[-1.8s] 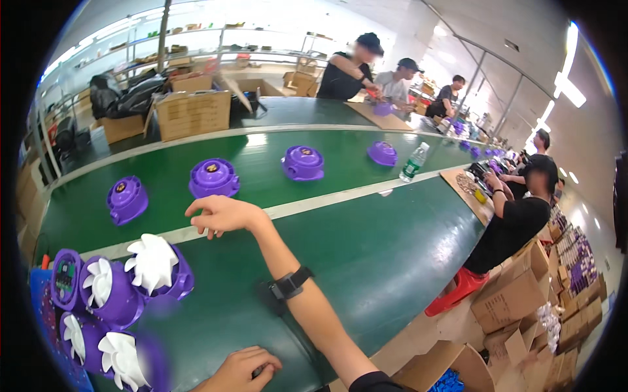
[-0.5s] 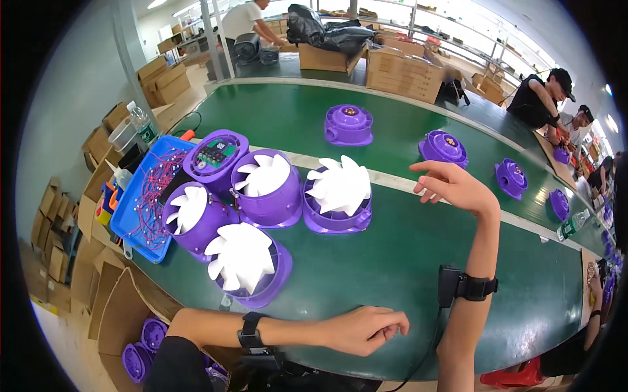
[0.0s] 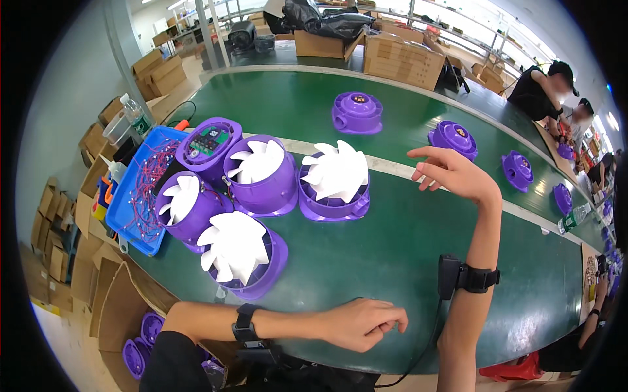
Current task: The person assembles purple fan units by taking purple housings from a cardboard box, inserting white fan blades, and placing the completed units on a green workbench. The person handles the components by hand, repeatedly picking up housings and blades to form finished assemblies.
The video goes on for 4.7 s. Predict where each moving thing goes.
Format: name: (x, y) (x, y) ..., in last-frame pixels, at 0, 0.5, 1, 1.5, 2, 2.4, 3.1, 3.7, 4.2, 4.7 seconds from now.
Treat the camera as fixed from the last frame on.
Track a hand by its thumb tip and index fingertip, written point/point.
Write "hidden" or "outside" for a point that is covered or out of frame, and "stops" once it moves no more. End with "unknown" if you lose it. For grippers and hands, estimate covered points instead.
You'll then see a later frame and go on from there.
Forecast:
shallow purple motor housing: hidden hidden (136, 361) (136, 361) (130, 350) (109, 282) (421, 214) (455, 251) (439, 251) (449, 246)
left hand: (375, 329)/(397, 328) (379, 329)/(396, 331) (358, 357)/(372, 363) (127, 335)/(123, 327) (127, 342)/(120, 347) (84, 288)/(88, 267) (347, 162)/(379, 166) (393, 289)/(426, 196) (376, 289)/(423, 197) (404, 282)/(429, 195)
right hand: (421, 166)/(411, 159) (421, 165)/(411, 156) (442, 155)/(431, 143) (444, 141)/(435, 131) (448, 146)/(439, 134) (444, 157)/(425, 135) (462, 168)/(428, 138) (459, 196)/(430, 184) (439, 200)/(416, 194) (458, 203)/(435, 190)

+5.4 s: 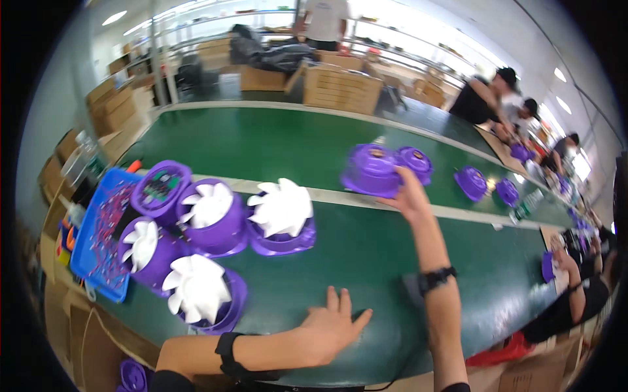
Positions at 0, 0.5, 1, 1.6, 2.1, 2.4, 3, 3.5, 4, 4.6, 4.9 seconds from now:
shallow purple motor housing: (373, 171) (320, 154) stops
shallow purple housing with white fan blade: (282, 217) (282, 217) (280, 222) (280, 227) (335, 215) (358, 212) (318, 275) (323, 321) (327, 335) (302, 331) (312, 335)
left hand: (325, 350)/(368, 308) (324, 345)/(366, 313) (319, 357)/(359, 311) (321, 351)/(355, 313) (341, 337)/(366, 311) (356, 272)/(338, 168) (323, 335)/(305, 235) (313, 372)/(308, 297) (309, 385)/(323, 337) (299, 384)/(277, 317) (301, 386)/(297, 328)
right hand: (398, 166)/(395, 164) (329, 168)/(329, 162) (272, 233)/(277, 195) (265, 245)/(272, 199) (363, 193)/(348, 183) (390, 196)/(359, 185) (328, 290)/(315, 227) (341, 341)/(343, 266) (336, 310)/(327, 296) (327, 370)/(318, 285) (335, 365)/(326, 295)

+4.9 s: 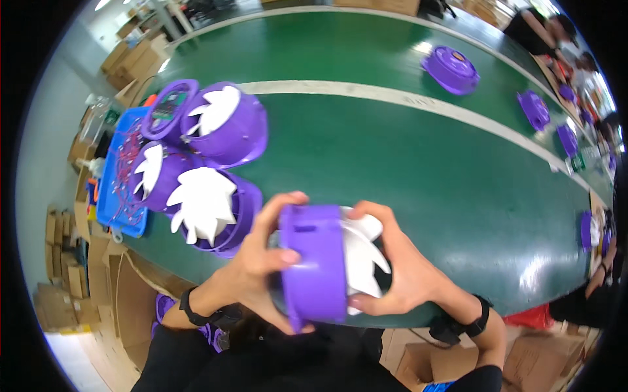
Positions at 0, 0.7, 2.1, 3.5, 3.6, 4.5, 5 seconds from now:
shallow purple housing with white fan blade: (329, 263) (315, 264) (318, 251) (311, 146) (313, 144) (305, 140) (305, 140)
shallow purple motor housing: hidden hidden hidden (112, 335) (112, 335) (181, 307) (98, 324)
left hand: (311, 324)/(299, 255) (297, 324)/(280, 253) (262, 247)/(265, 181) (179, 341)/(174, 329) (143, 337)/(137, 326) (177, 310)/(163, 307) (101, 316)/(104, 290)
right hand: (352, 304)/(353, 210) (378, 268)/(379, 185) (346, 278)/(339, 190) (313, 139)/(292, 106) (312, 138)/(291, 106) (361, 144)/(342, 114) (373, 129)/(350, 108)

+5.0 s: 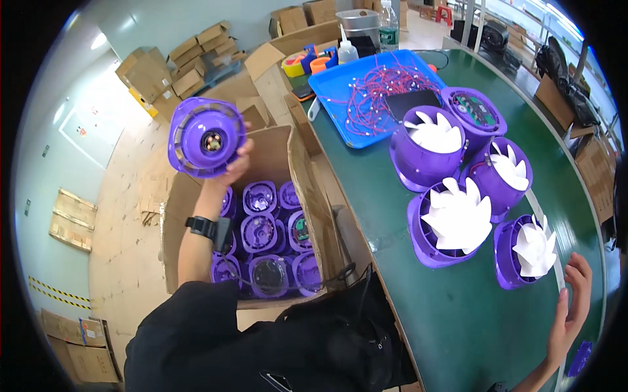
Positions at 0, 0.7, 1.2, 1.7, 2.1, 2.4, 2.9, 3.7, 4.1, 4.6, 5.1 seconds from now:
shallow purple motor housing: (207, 137) (479, 347) (573, 268) (591, 313) (586, 320) hidden hidden hidden hidden hidden hidden
shallow purple motor housing: (227, 202) (227, 202) (227, 202) (227, 202) (219, 191) (248, 131) (470, 340) (584, 290) stops
left hand: (216, 135)/(250, 127) (469, 283)/(455, 320) (416, 255)/(426, 257) (219, 185)/(211, 183) (215, 185)/(211, 183) (212, 134)/(229, 120) (437, 219)/(450, 237) (451, 333)/(471, 326) (451, 334)/(468, 333) (270, 173)/(271, 170) (264, 221)/(254, 215)
right hand: (565, 292)/(567, 271) (499, 354)/(492, 321) (585, 294)/(583, 288) (577, 304)/(575, 299) (577, 310)/(576, 306) (581, 311)/(581, 304) (484, 335)/(480, 285) (586, 298)/(580, 299) (567, 283)/(563, 277) (575, 297)/(573, 292) (576, 302)/(575, 294)

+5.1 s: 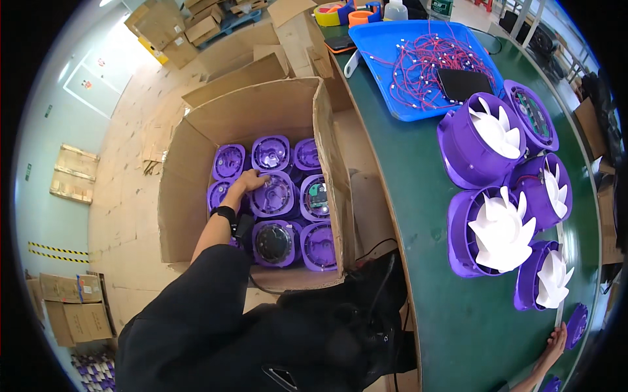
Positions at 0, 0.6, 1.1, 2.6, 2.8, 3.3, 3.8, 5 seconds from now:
shallow purple housing with white fan blade: (543, 276) (543, 276) (543, 276) (543, 276) (543, 276) (542, 303) outside hidden
tall purple housing with white fan blade: (273, 194) (267, 164) (311, 134) outside hidden hidden hidden hidden
shallow purple housing with white fan blade: (491, 232) (491, 232) (491, 232) (491, 232) (491, 232) (491, 232) (510, 263) hidden
left hand: (273, 180)/(263, 171) (245, 165)/(250, 160) (280, 120)/(307, 104) (435, 290)/(440, 296) (438, 293)/(440, 299) (440, 295)/(442, 297) (454, 285)/(503, 282) (526, 360)/(549, 357)
right hand: (562, 334)/(564, 326) (562, 330)/(564, 320) (581, 334)/(582, 310) unknown

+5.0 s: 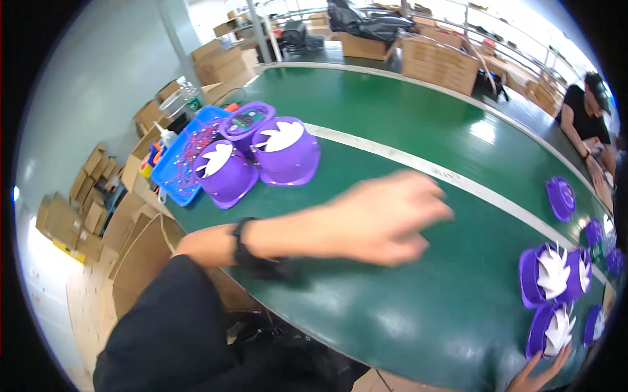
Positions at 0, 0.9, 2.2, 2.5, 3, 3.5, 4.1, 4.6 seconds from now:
shallow purple housing with white fan blade: (551, 331) (561, 311) (561, 311) (561, 311) (561, 311) hidden hidden hidden
tall purple housing with white fan blade: (225, 172) (292, 267) (542, 327) (540, 323) (540, 323) hidden hidden hidden
tall purple housing with white fan blade: (286, 150) (284, 147) (540, 264) (531, 259) (531, 259) hidden hidden hidden
purple housing with green circuit board: (246, 123) (246, 123) (246, 123) (246, 123) (359, 187) hidden hidden hidden
purple housing with green circuit board: hidden hidden hidden hidden hidden (152, 271) (220, 292) (177, 287)
left hand: (412, 236)/(436, 203) (263, 302)/(282, 266) (524, 276)/(540, 237) (297, 136)/(289, 106) (350, 227)/(390, 190) (187, 233)/(193, 227) (213, 283)/(218, 282) (163, 292)/(171, 288)
right hand: (546, 349)/(565, 340) (297, 192)/(283, 161) (540, 346)/(557, 348) (486, 388)/(501, 379) (438, 343)/(459, 323) (491, 304)/(523, 283) (407, 270)/(406, 258) (393, 282)/(394, 273)

